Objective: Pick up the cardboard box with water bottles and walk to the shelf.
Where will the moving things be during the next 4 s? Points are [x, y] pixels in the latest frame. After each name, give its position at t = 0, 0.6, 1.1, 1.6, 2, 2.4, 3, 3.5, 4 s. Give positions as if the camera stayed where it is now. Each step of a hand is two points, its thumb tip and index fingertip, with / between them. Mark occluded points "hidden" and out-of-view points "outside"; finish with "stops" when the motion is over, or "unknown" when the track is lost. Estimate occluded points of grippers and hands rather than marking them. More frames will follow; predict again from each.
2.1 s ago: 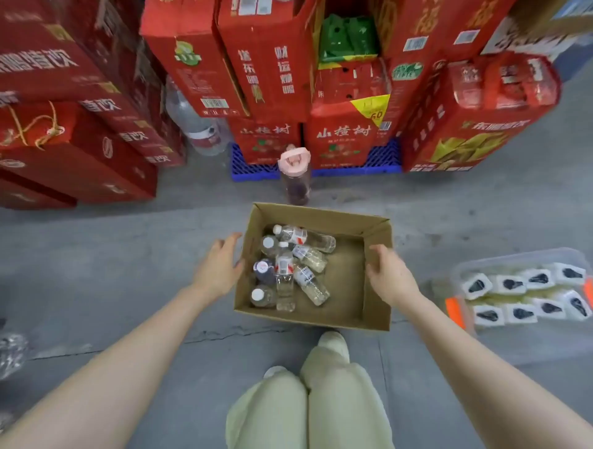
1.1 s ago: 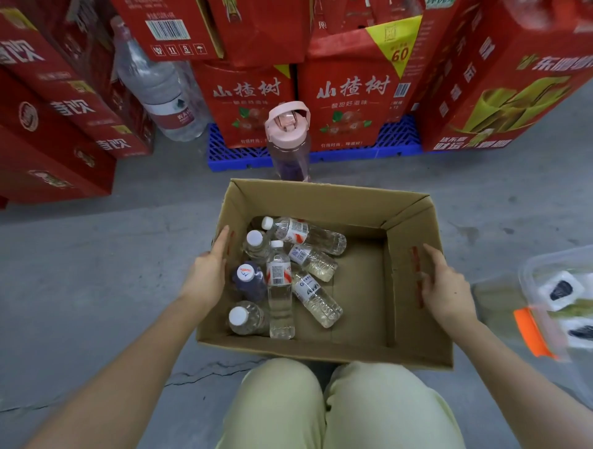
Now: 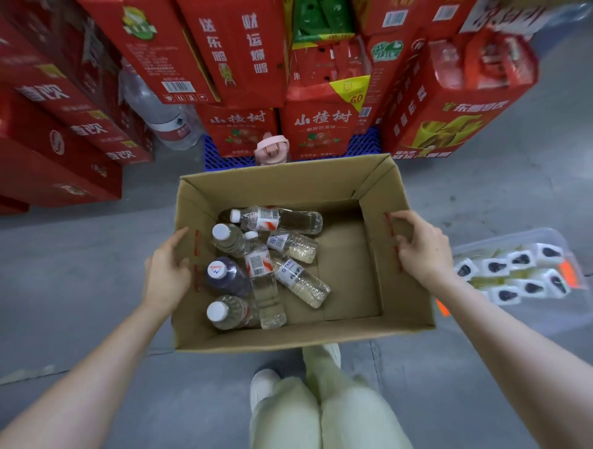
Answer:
open cardboard box: [298, 255] [412, 270] hidden hidden hidden hidden hidden hidden hidden
water bottle with white label: [300, 281] [443, 429] hidden hidden hidden hidden hidden hidden hidden
water bottle with red label: [264, 280] [274, 405] hidden hidden hidden hidden hidden hidden hidden
water bottle with red label: [277, 220] [329, 160] hidden hidden hidden hidden hidden hidden hidden
water bottle with white label: [290, 245] [365, 247] hidden hidden hidden hidden hidden hidden hidden
left hand: [182, 262]/[185, 228] outside/[6, 130] unknown
right hand: [401, 237]/[392, 215] outside unknown

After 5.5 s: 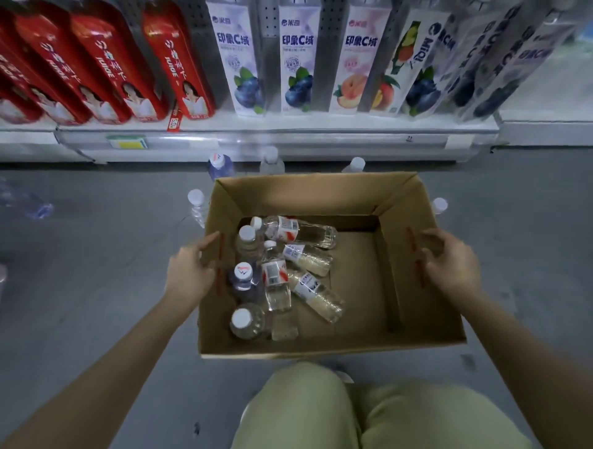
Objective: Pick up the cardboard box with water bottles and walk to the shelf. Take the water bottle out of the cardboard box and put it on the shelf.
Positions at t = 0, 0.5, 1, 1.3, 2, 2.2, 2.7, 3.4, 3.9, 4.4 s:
water bottle with white label: [315, 295] [319, 299] [319, 298] [313, 296] [312, 289] [335, 281] [349, 260] [353, 252] [367, 234] [498, 158]
water bottle with red label: [278, 291] [280, 293] [279, 293] [279, 293] [279, 293] [279, 293] [281, 290] [284, 290] [293, 292] [280, 207]
left hand: [211, 260]/[218, 230] [221, 262]/[222, 232] [273, 249]/[281, 231] [244, 257]/[253, 244] [253, 256]/[261, 241] [277, 261]/[282, 247] [296, 290]/[279, 268] [298, 296]/[282, 247] [307, 287]/[286, 246] [312, 243]/[306, 114]
right hand: [426, 250]/[424, 231] [427, 243]/[425, 229] [337, 265]/[328, 243] [314, 300]/[309, 274] [324, 301]/[302, 266] [337, 294]/[325, 254] [342, 276]/[344, 228] [344, 270]/[351, 221] [358, 258]/[370, 203] [417, 226]/[475, 116]

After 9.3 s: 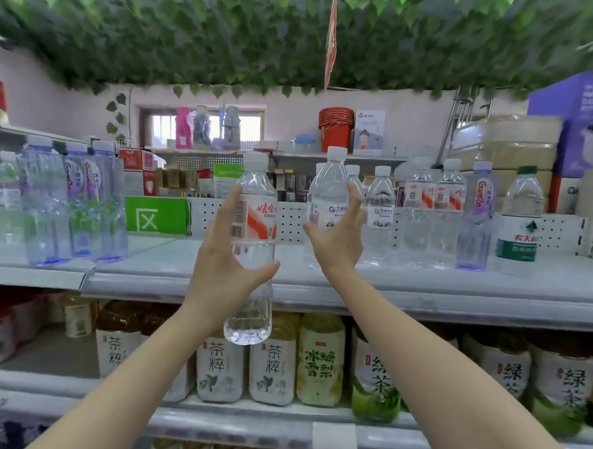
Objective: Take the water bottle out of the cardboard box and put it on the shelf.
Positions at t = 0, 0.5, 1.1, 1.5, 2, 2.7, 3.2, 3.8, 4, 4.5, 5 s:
water bottle with red label: [251, 248] [230, 278] [254, 297] [396, 306] outside outside [516, 218] [462, 218] [464, 217] [451, 215] [479, 216]
left hand: [280, 264]/[242, 182] [264, 295]/[221, 214] [286, 312]/[230, 236] [419, 325]/[357, 266] outside/[588, 287] outside/[564, 281] [466, 298]/[462, 270] [437, 258]/[433, 239] [434, 255]/[431, 237] [438, 264]/[447, 245] [442, 301]/[435, 273]
right hand: [308, 221]/[346, 185] [291, 229]/[340, 191] [324, 252]/[364, 213] [435, 268]/[463, 224] outside [573, 274]/[560, 208] [500, 195]/[514, 157] [446, 196]/[456, 170] [445, 194]/[453, 167] [434, 193]/[439, 170] [462, 240]/[464, 207]

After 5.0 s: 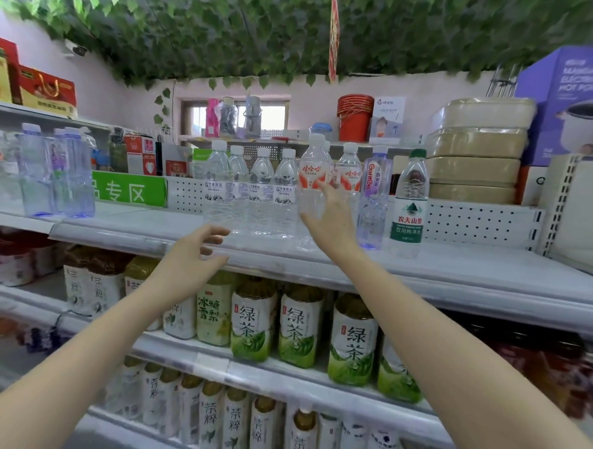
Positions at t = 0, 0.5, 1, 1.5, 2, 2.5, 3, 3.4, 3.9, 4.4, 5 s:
left hand: [229, 251]/[233, 230] [207, 384]/[215, 352] outside outside outside outside outside outside outside outside outside
right hand: [300, 211]/[316, 184] [315, 377]/[319, 337] outside outside outside outside outside outside outside outside outside

